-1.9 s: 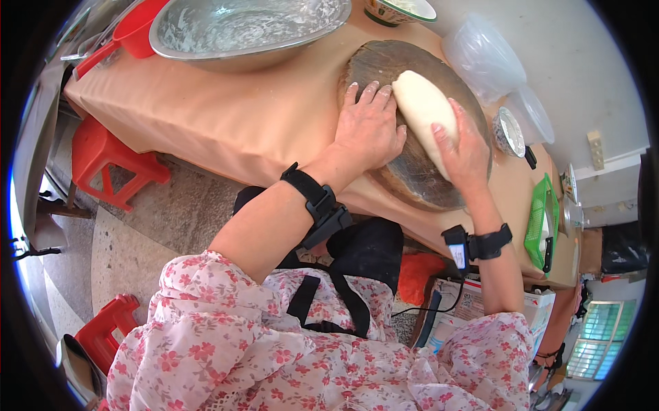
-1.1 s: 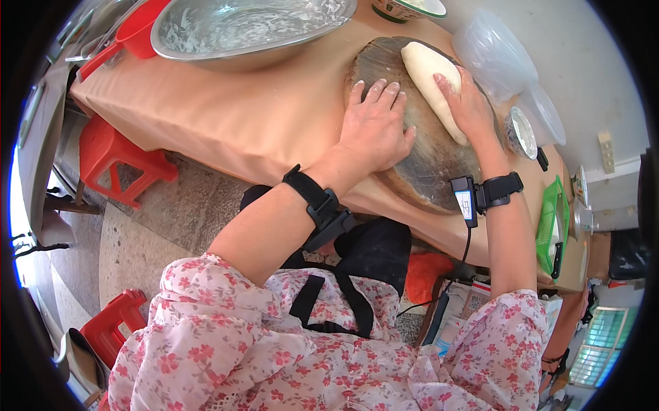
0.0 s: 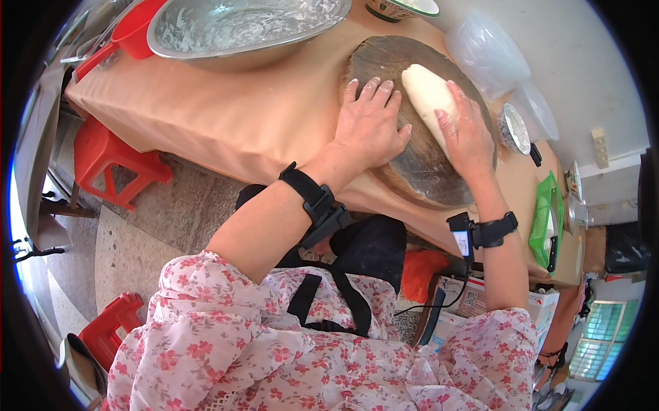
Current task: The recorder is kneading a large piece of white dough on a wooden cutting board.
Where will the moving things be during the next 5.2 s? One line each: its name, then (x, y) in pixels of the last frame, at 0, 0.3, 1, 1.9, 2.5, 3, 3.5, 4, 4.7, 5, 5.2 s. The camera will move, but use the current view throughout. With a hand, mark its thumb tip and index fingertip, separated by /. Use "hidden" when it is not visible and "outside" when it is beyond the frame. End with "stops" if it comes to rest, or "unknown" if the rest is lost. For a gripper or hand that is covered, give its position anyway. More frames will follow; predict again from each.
large piece of white dough: (432, 108) (453, 103) (429, 111) (440, 104) (434, 118) (450, 108) (435, 119) (437, 134) (456, 118) stops
right hand: (438, 113)/(451, 84) (466, 89)/(469, 83) (417, 157)/(437, 117) (460, 90)/(459, 89) (425, 138)/(458, 110) (469, 103)/(471, 98) (440, 110)/(454, 100) (431, 144)/(465, 114) (451, 115)/(481, 102) stops

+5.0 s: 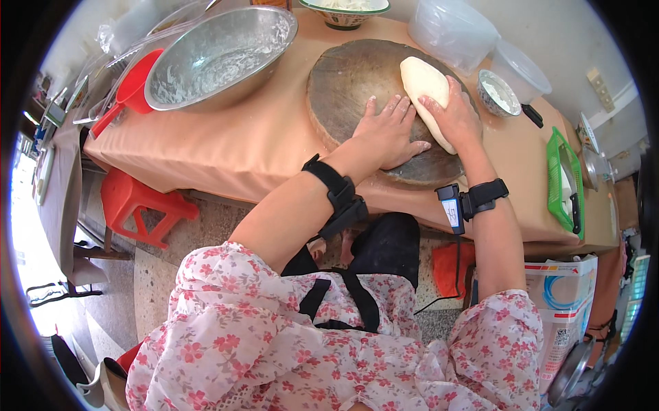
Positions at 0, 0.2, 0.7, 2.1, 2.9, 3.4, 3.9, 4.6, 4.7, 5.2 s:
large piece of white dough: (429, 100) (428, 98) (407, 119) (418, 85) (418, 137) (385, 112) (384, 110) (391, 133) (389, 122) (392, 90)
left hand: (424, 144)/(411, 104) (400, 134)/(392, 102) (361, 101)/(353, 80) (427, 106)/(435, 66) (402, 157)/(433, 119) (370, 130)/(380, 86) (373, 132)/(383, 88) (398, 159)/(404, 109) (398, 149)/(400, 99) (408, 107)/(390, 66)
right hand: (421, 98)/(449, 77) (421, 98)/(449, 76) (413, 139)/(426, 98) (429, 94)/(443, 69) (424, 157)/(447, 125) (423, 139)/(431, 117) (420, 145)/(432, 119) (400, 155)/(410, 116) (402, 141)/(410, 104) (406, 87)/(410, 69)

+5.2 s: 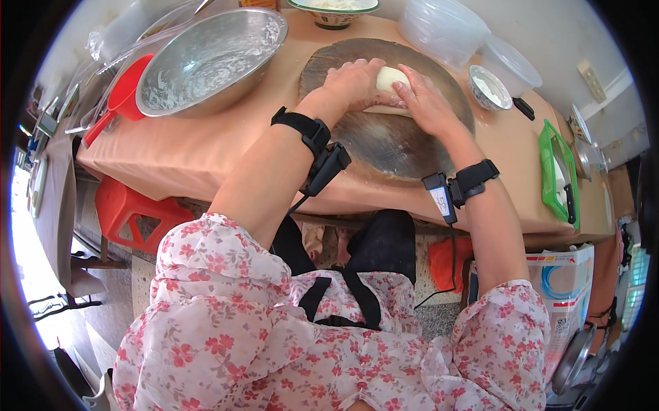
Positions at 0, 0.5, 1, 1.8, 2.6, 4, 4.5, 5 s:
large piece of white dough: (383, 88) (388, 116) (382, 129) (387, 117) (385, 135) (392, 137) (390, 115) (391, 117)
left hand: (399, 105)/(380, 65) (378, 142)/(391, 100) (388, 127)/(379, 100) (386, 80)/(374, 84) (377, 160)/(384, 109) (405, 129)/(405, 114) (405, 74)/(381, 90) (401, 85)/(380, 100)
right hand: (397, 85)/(401, 66) (404, 135)/(413, 103) (401, 123)/(411, 104) (400, 82)/(402, 88) (399, 161)/(416, 116) (405, 136)/(407, 117) (406, 82)/(404, 94) (405, 92)/(401, 94)

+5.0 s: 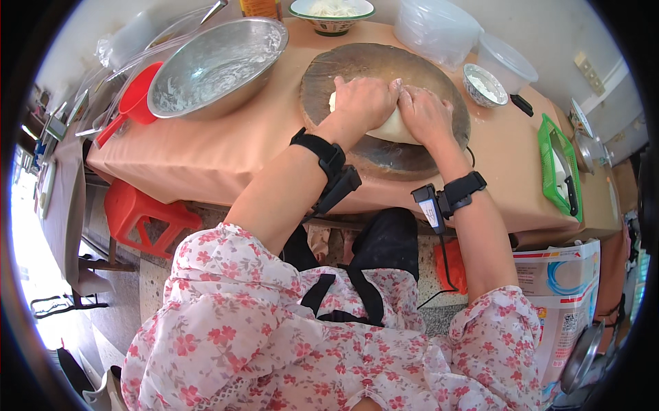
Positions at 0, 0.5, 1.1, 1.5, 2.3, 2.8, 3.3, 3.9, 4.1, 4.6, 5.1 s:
large piece of white dough: (389, 116) (389, 126) (389, 110) (390, 106) (387, 122) (388, 129) (385, 120) (386, 110) (386, 112) (385, 120) (383, 130)
left hand: (396, 86)/(378, 101) (391, 124)/(393, 101) (394, 78)/(383, 90) (394, 70)/(383, 75) (388, 116)/(387, 99) (396, 123)/(397, 107) (399, 95)/(390, 99) (397, 68)/(380, 84) (396, 76)/(381, 91) (391, 109)/(387, 101) (391, 109)/(383, 108)
right hand: (401, 91)/(398, 95) (401, 125)/(404, 105) (406, 79)/(405, 87) (406, 71)/(407, 76) (406, 115)/(406, 99) (402, 117)/(403, 110) (407, 89)/(406, 98) (406, 74)/(408, 88) (403, 77)/(407, 89) (402, 103)/(407, 106) (400, 107)/(407, 111)

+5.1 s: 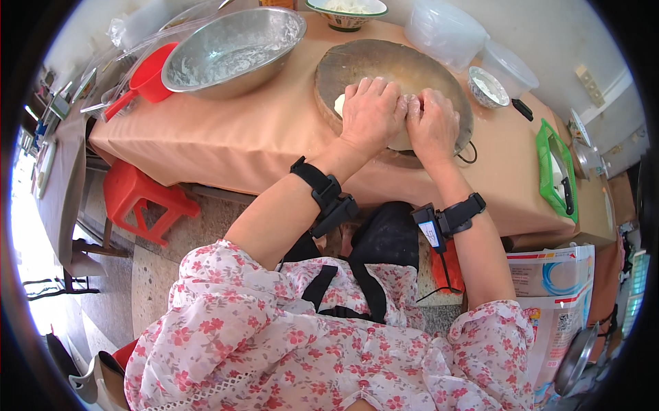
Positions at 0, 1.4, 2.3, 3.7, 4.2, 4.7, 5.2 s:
large piece of white dough: (393, 120) (392, 116) (396, 108) (392, 104) (391, 110) (391, 120) (391, 110)
left hand: (402, 101)/(394, 100) (402, 97)/(390, 93) (404, 94)/(394, 84) (398, 69)/(388, 77) (397, 85)/(388, 88) (391, 125)/(391, 100) (395, 98)/(391, 88)
right hand: (410, 100)/(416, 105) (414, 92)/(414, 101) (418, 87)/(425, 96) (408, 70)/(409, 80) (405, 89)/(406, 99) (405, 125)/(411, 103) (408, 98)/(411, 93)

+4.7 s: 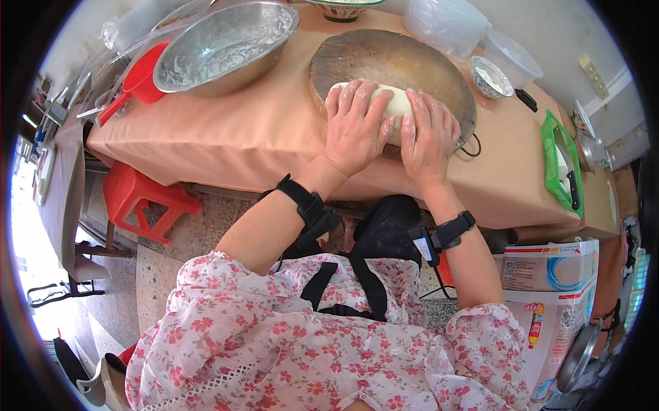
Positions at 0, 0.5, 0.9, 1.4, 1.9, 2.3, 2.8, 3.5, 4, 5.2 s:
large piece of white dough: (389, 113) (390, 102) (389, 92) (390, 98) (387, 115) (401, 84) (400, 96) (390, 116) (389, 118) (398, 85)
left hand: (390, 118)/(389, 92) (394, 89)/(389, 79) (398, 62)/(383, 71) (397, 86)/(385, 74) (365, 134)/(384, 93) (370, 95)/(392, 63) (411, 65)/(397, 38) (396, 137)/(399, 105) (398, 141)/(401, 108) (400, 73)/(394, 62)
right hand: (404, 117)/(411, 94) (407, 89)/(411, 83) (410, 63)/(411, 76) (407, 86)/(412, 83) (412, 152)/(419, 108) (435, 124)/(427, 85) (437, 69)/(437, 55) (404, 140)/(413, 110) (408, 143)/(415, 111) (412, 75)/(411, 66)

